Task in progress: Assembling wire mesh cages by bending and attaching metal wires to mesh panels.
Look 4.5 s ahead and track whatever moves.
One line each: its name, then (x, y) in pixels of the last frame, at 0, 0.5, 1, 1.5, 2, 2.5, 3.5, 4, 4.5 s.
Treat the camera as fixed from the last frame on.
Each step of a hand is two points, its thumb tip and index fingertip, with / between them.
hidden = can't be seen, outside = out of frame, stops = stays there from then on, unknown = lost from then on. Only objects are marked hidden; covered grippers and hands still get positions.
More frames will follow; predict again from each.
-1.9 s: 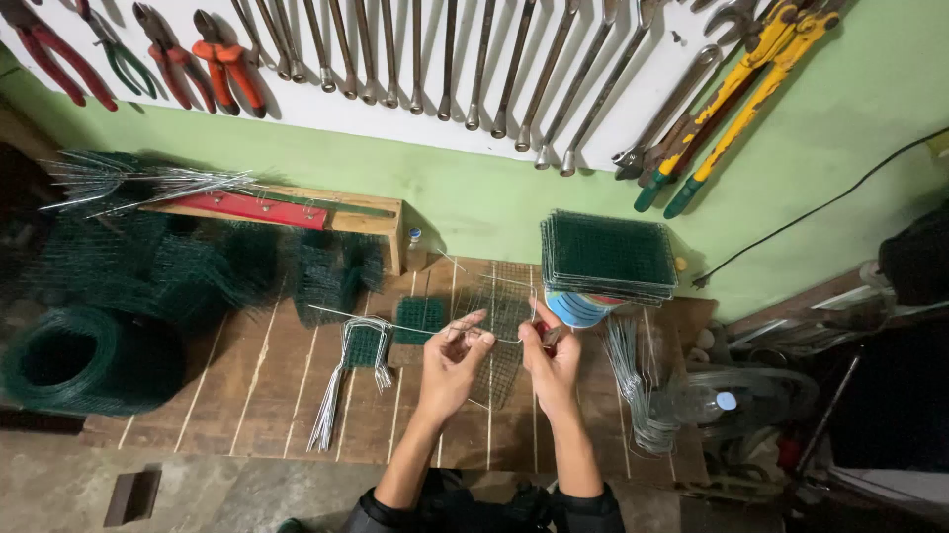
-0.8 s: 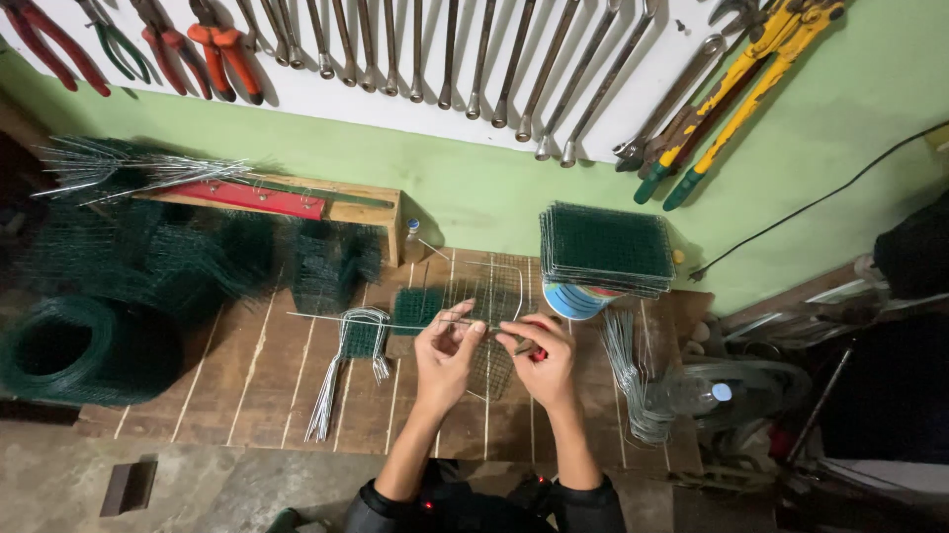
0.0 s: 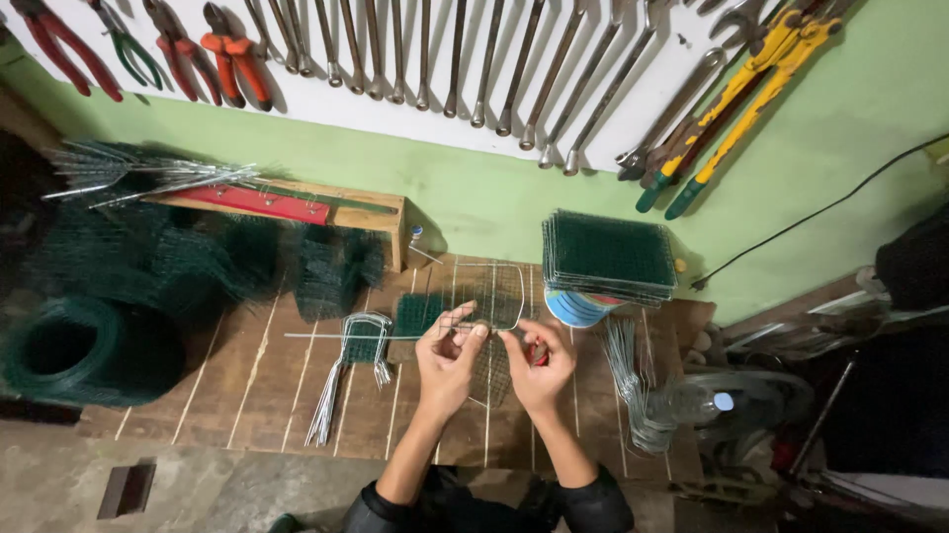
red-handled needle-nose pliers: (537, 352) (563, 307) (536, 309) (540, 301) (540, 299) (549, 293) (543, 310) stops
left hand: (481, 330)/(478, 319) (487, 338)/(485, 342) (489, 338)/(486, 318) (484, 340)/(480, 326) (476, 338)/(473, 323) (480, 337)/(472, 312) (455, 331)/(456, 317) (463, 353)/(461, 312) (465, 359)/(467, 296)
right hand: (505, 333)/(521, 325) (538, 290)/(540, 274) (533, 288)/(531, 272) (532, 293)/(529, 282) (515, 298)/(517, 299) (523, 293)/(521, 295) (518, 307)/(517, 310) (527, 305)/(523, 314) (525, 303)/(520, 313)

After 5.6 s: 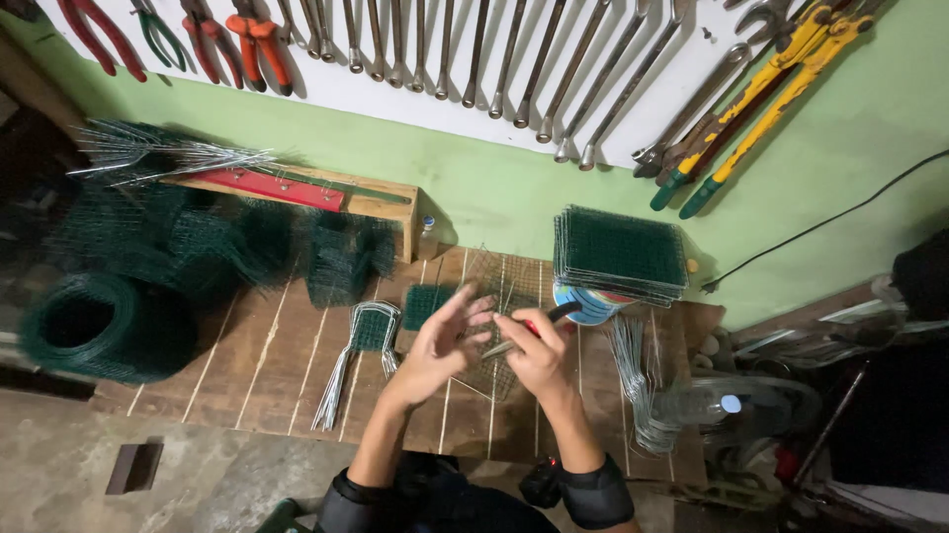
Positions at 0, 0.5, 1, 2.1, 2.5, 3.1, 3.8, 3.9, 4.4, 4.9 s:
bent wire frame with small mesh panel: (486, 303) (492, 293) (501, 295) (511, 297) (512, 297) (518, 301) (513, 296) (513, 297) (527, 301) (539, 325)
red-handled needle-nose pliers: (528, 330) (536, 333) (540, 339) (508, 341) (508, 343) (515, 341) (516, 338) (518, 339) (522, 339) (534, 352)
left hand: (480, 346)/(473, 285) (471, 314)/(457, 281) (483, 346)/(493, 296) (487, 334)/(490, 296) (489, 334)/(494, 296) (494, 332)/(503, 300) (494, 335)/(493, 298) (496, 334)/(497, 299) (502, 335)/(507, 304) (505, 356)/(519, 319)
right hand: (508, 331)/(500, 316) (509, 328)/(510, 322) (514, 329)/(509, 329) (505, 342)/(500, 332) (507, 344)/(506, 340) (515, 339)/(512, 333) (517, 342)/(519, 338) (519, 342)/(522, 343) (518, 341)/(521, 340) (522, 365)/(528, 342)

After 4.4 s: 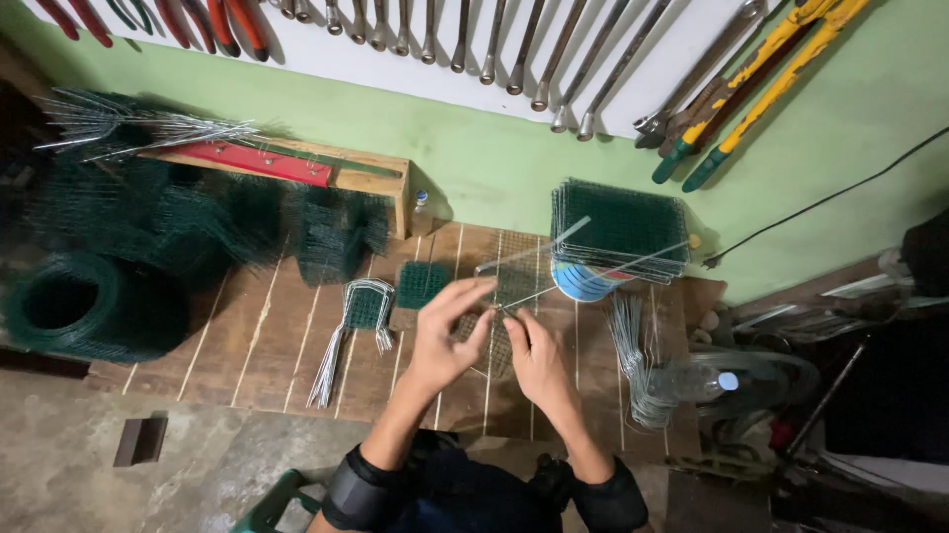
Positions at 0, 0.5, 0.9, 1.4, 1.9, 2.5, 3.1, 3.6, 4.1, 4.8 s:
bent wire frame with small mesh panel: (516, 278) (528, 302) (528, 315) (528, 319) (524, 307) (528, 300) (530, 308) (532, 305) (520, 294) (494, 275)
red-handled needle-nose pliers: (512, 317) (523, 330) (519, 336) (514, 335) (510, 335) (522, 332) (525, 333) (524, 340) (515, 334) (491, 320)
left hand: (489, 313)/(494, 282) (492, 336)/(506, 298) (490, 347)/(509, 310) (490, 351)/(506, 313) (485, 331)/(499, 299) (496, 337)/(506, 289) (499, 342)/(509, 295) (503, 335)/(509, 293) (491, 328)/(494, 287) (459, 310)/(462, 271)
right hand: (508, 320)/(511, 318) (511, 344)/(518, 320) (512, 355)/(509, 326) (502, 356)/(506, 332) (507, 336)/(508, 331) (514, 341)/(514, 323) (513, 348)/(516, 325) (520, 340)/(514, 333) (510, 338)/(504, 330) (491, 321)/(492, 329)

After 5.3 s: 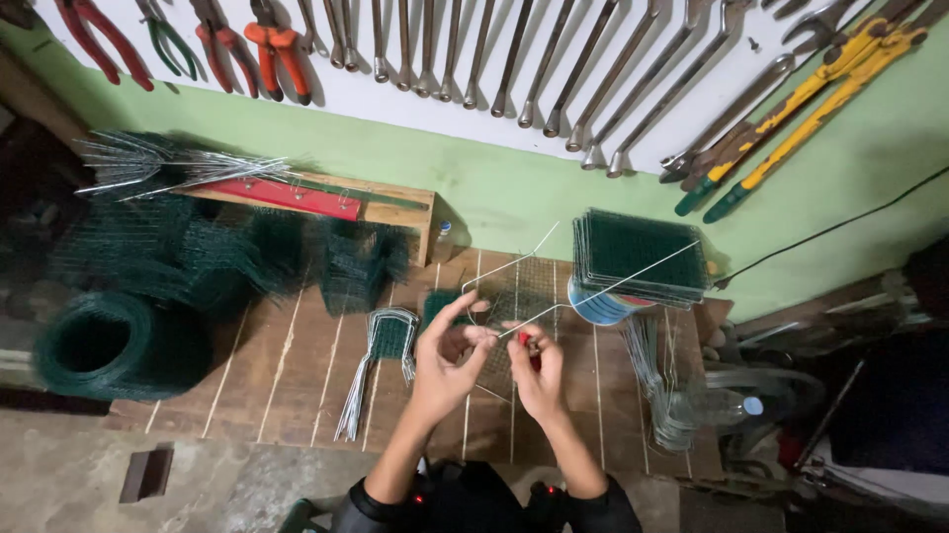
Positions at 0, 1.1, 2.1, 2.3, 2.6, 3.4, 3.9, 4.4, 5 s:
bent wire frame with small mesh panel: (507, 295) (492, 299) (467, 292) (466, 292) (451, 286) (457, 299) (454, 288) (464, 293) (464, 294)
red-handled needle-nose pliers: (529, 346) (546, 296) (521, 317) (513, 313) (484, 326) (479, 325) (490, 323) (498, 324) (497, 329)
left hand: (489, 342)/(472, 293) (491, 320)/(486, 319) (478, 325)/(475, 304) (468, 317)/(462, 301) (460, 311)/(445, 303) (468, 316)/(454, 319) (459, 317)/(439, 314) (463, 323)/(451, 323) (469, 328)/(453, 328)
right hand: (511, 342)/(506, 331) (527, 295)/(522, 290) (495, 317)/(496, 325) (497, 317)/(491, 314) (487, 334)/(479, 323) (486, 324)/(471, 340) (481, 326)/(489, 307) (487, 331)/(492, 305) (485, 331)/(495, 312)

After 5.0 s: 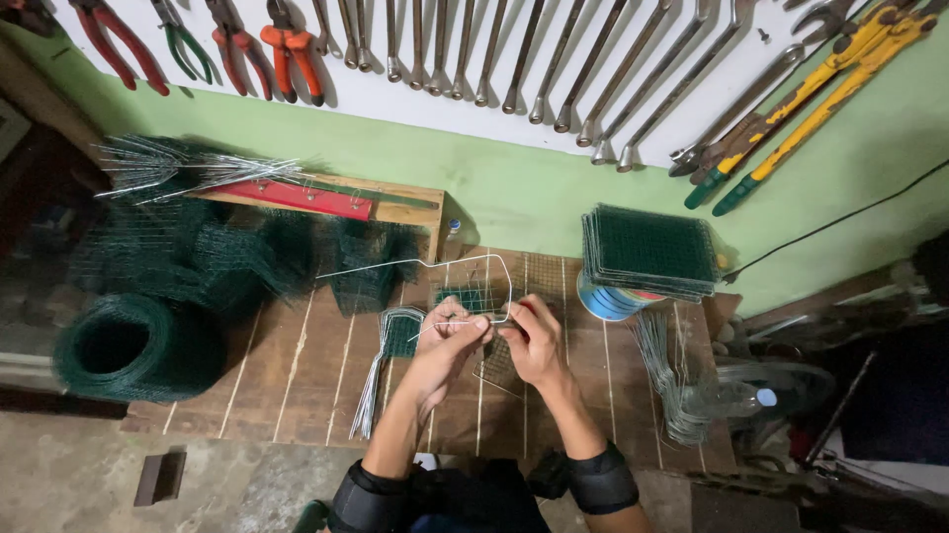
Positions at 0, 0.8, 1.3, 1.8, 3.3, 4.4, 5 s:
red-handled needle-nose pliers: (509, 323) (496, 325) (494, 324) (493, 322) (526, 334) (528, 318) (530, 316)
right hand: (497, 325)/(507, 307) (495, 327)/(492, 322) (492, 327)/(495, 332) (494, 330)/(500, 321) (512, 329)/(508, 325) (508, 321)/(502, 320) (510, 315)/(500, 323)

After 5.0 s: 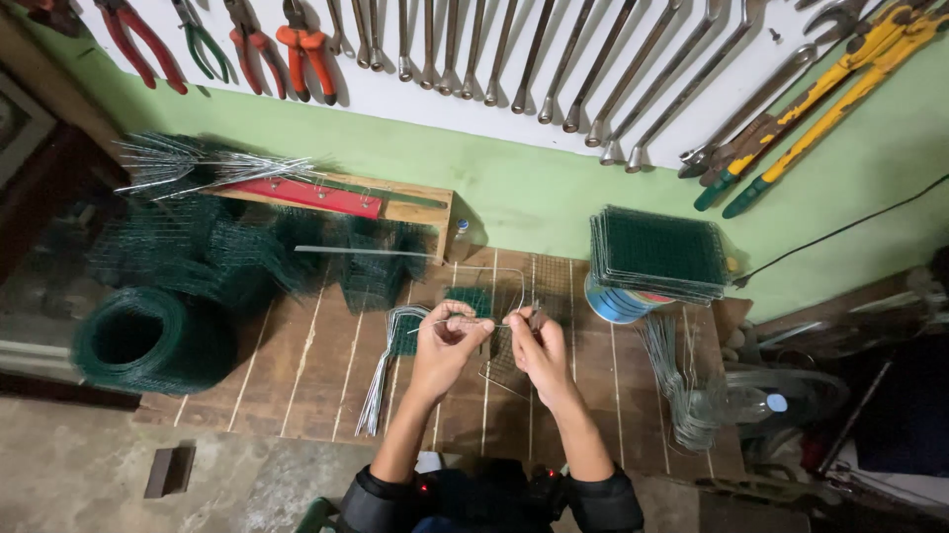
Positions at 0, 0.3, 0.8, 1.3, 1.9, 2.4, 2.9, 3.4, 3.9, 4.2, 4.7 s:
red-handled needle-nose pliers: (535, 320) (536, 320) (535, 326) (535, 322) (528, 330) (541, 321) (536, 327) (500, 335) stops
left hand: (488, 326)/(474, 316) (482, 318)/(475, 304) (472, 315)/(469, 298) (484, 332)/(469, 297) (481, 322)/(472, 310) (441, 325)/(431, 308) (479, 334)/(486, 307) (485, 328)/(487, 311) stops
right hand: (515, 318)/(506, 326) (518, 318)/(509, 326) (511, 321)/(507, 327) (512, 317)/(514, 329) (502, 321)/(505, 333) (520, 319)/(526, 332) (526, 324)/(513, 322) (502, 339)/(499, 334) (504, 340)/(499, 347) (504, 340)/(495, 339) (504, 335)/(489, 335)

